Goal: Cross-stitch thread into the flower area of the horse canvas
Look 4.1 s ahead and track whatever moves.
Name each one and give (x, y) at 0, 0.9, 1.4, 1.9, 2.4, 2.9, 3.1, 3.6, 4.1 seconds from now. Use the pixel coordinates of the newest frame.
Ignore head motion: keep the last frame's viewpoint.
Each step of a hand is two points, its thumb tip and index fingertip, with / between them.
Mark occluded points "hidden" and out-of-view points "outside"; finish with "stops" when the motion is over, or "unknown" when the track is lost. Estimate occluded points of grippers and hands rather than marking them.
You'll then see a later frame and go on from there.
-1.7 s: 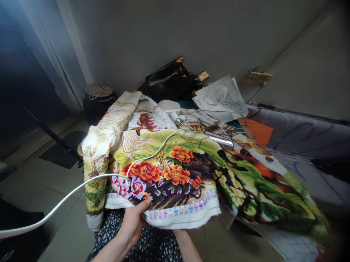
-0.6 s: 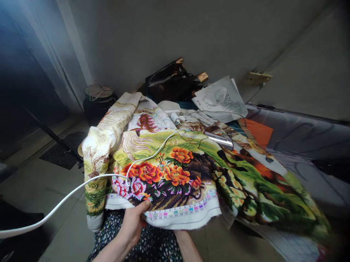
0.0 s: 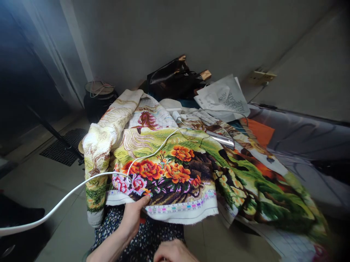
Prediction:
needle with green thread: hidden (202, 191) (153, 197) (152, 197) stops
left hand: (149, 194)/(141, 182) (148, 196)/(142, 184) (148, 196)/(147, 191) (149, 196)/(148, 191) (149, 197)/(149, 195) (149, 198)/(149, 196) (149, 198)/(150, 198) (149, 198)/(149, 196) (148, 197)/(148, 195)
right hand: (157, 249)/(153, 256) (207, 194)/(203, 195) (158, 198)/(150, 198) (157, 197)/(150, 199) (155, 195)/(151, 200) (155, 196)/(151, 201) (155, 194)/(150, 200) (156, 195)/(151, 201) (154, 197)/(150, 201)

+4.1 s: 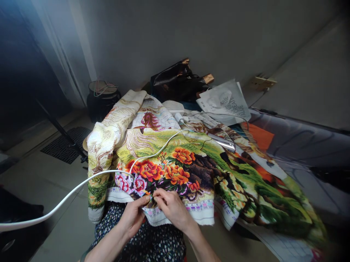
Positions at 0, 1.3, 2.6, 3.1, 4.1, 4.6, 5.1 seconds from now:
needle with green thread: (152, 196) (150, 200) (148, 193) (149, 195) (237, 173) (152, 200) (151, 199)
left hand: (151, 196)/(150, 194) (149, 192)/(148, 197) (149, 194)/(148, 192) (148, 194)/(147, 192) (148, 194)/(145, 187) stops
right hand: (156, 196)/(152, 200) (152, 202)/(151, 208) (154, 193)/(148, 193) (153, 195)/(151, 199) (234, 170)/(234, 177) (156, 202)/(151, 204) (157, 201)/(150, 205)

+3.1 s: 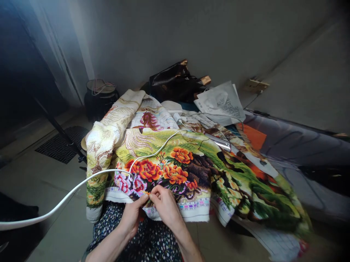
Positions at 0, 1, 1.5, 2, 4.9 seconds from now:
needle with green thread: (149, 194) (234, 171) (152, 199) (151, 197) hidden
left hand: (147, 193)/(146, 191) (147, 192)/(144, 186) (148, 195)/(146, 188) (148, 195)/(144, 187) (146, 196)/(137, 182)
right hand: (152, 193)/(151, 198) (231, 168)/(231, 175) (155, 200)/(150, 203) (156, 199)/(150, 203) unknown

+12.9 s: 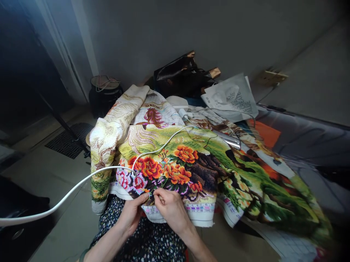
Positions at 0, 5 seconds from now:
left hand: (148, 193)/(146, 184) (147, 194)/(135, 179)
right hand: (158, 195)/(154, 199) (148, 213)/(147, 205)

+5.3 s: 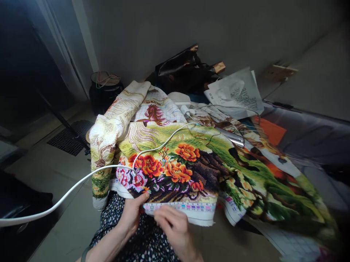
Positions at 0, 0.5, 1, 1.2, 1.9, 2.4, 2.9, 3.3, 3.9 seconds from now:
needle with green thread: (153, 213) (271, 184) (154, 196) (153, 196) (152, 197) (150, 199) (150, 199) (150, 199) (153, 195)
left hand: (149, 192)/(142, 178) (149, 193)/(140, 177) (150, 191)/(146, 181) (150, 192)/(147, 183) (150, 190)/(147, 184) (150, 189)/(147, 190) (149, 190)/(146, 194) (149, 191)/(146, 192) (149, 191)/(149, 196)
right hand: (155, 216)/(150, 222) (250, 178)/(245, 182) (158, 198)/(151, 198) (158, 197)/(151, 197) (154, 197)/(151, 203) (151, 198)/(150, 204) (151, 197)/(150, 204) (152, 196)/(150, 202) (153, 195)/(155, 197)

